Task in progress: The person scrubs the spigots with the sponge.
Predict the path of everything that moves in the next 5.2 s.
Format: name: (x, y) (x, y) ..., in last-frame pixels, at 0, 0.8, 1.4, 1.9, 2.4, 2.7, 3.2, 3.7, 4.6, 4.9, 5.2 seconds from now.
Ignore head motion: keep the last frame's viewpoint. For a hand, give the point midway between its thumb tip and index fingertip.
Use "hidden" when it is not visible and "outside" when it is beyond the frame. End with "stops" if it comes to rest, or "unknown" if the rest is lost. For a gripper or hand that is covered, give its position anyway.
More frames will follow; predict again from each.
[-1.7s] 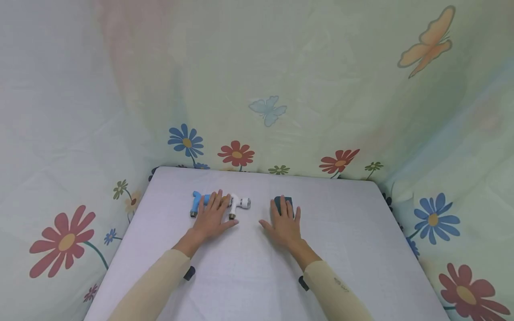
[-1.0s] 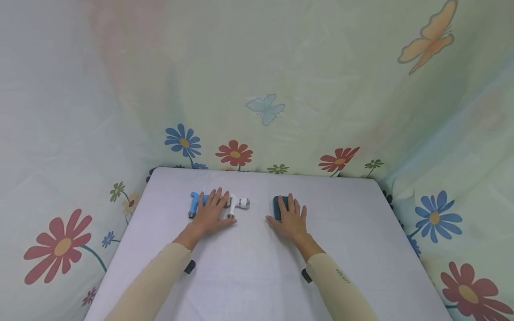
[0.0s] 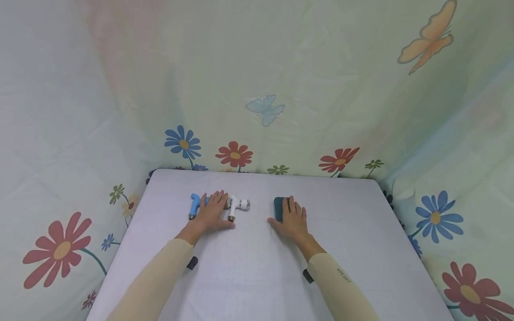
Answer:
left hand: (242, 208) (247, 208) (247, 207) (248, 209) (248, 207) (250, 207) (252, 208) stops

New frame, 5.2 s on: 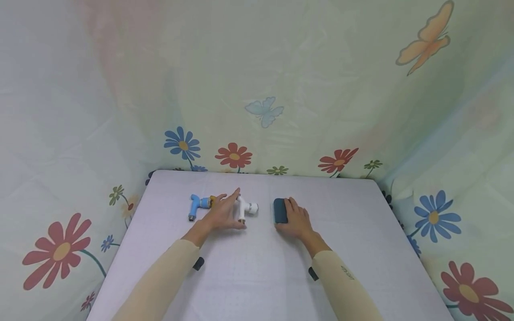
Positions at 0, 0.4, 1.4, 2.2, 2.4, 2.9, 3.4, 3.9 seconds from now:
white spigot: (245, 208) (246, 211) (243, 212) (238, 213) (238, 213) (237, 213) (237, 214) (238, 227)
dark teal sponge: (280, 210) (280, 211) (274, 208) (257, 203) (254, 207) (253, 208) (250, 210) (248, 211)
right hand: (292, 211) (291, 212) (283, 207) (264, 202) (258, 209) (257, 211) stops

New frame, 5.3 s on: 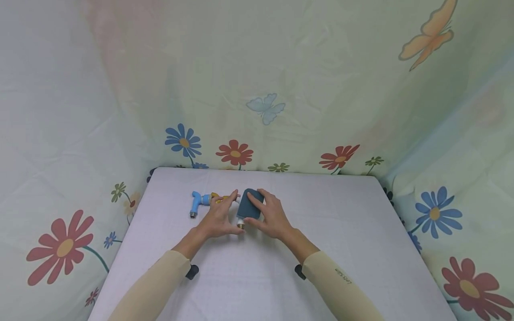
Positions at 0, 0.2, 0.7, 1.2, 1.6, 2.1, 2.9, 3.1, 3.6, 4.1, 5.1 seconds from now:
right hand: (257, 207) (259, 205) (262, 202) (265, 199) (260, 204) (257, 211) (257, 210) (258, 209) (258, 208) (261, 205) (264, 199)

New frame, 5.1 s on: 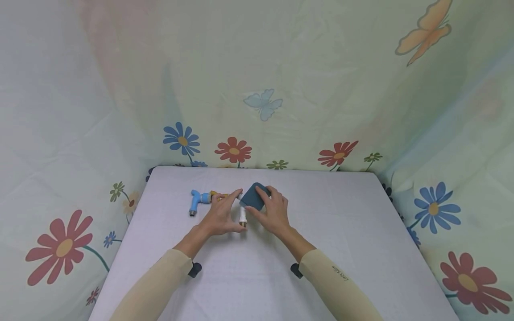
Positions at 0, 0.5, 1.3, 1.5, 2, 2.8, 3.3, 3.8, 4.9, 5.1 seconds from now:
white spigot: (243, 214) (244, 209) (245, 208) (245, 208) (243, 207) (241, 206) stops
dark teal sponge: (255, 197) (258, 196) (266, 196) (267, 196) (265, 195) (258, 203) (258, 203) (259, 204) (267, 204) (266, 203)
right hand: (262, 197) (267, 194) (275, 195) (276, 195) (275, 194) (266, 206) (266, 208) (268, 208) (274, 207) (274, 207)

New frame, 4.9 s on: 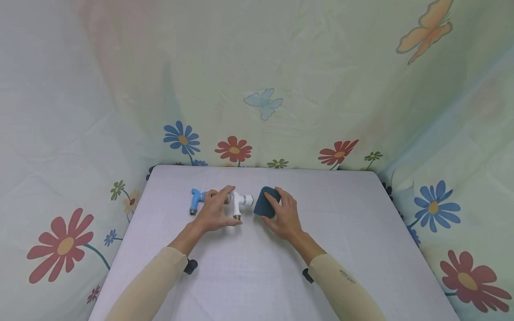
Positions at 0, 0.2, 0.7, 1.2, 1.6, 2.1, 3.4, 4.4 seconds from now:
dark teal sponge: (267, 202) (266, 202) (265, 202) (263, 201) (261, 201) (260, 200) (253, 199) (258, 197)
right hand: (274, 206) (274, 206) (273, 206) (271, 204) (270, 204) (268, 204) (261, 203) (267, 200)

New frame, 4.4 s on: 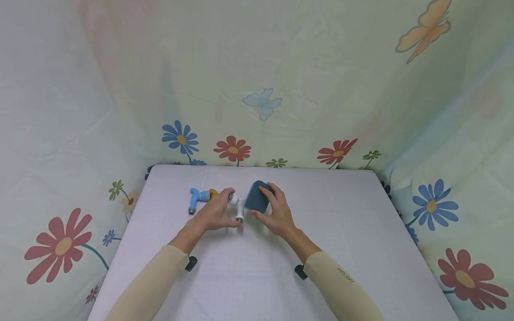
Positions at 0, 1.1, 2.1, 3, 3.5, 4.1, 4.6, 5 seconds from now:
white spigot: (239, 204) (240, 198) (236, 196) (235, 196) (235, 196) (235, 198) (242, 214) (243, 211)
dark teal sponge: (258, 197) (259, 195) (249, 201) (248, 200) (248, 199) (248, 196) (249, 194) (252, 192)
right hand: (267, 200) (268, 199) (259, 204) (258, 204) (256, 203) (256, 199) (259, 196) (261, 194)

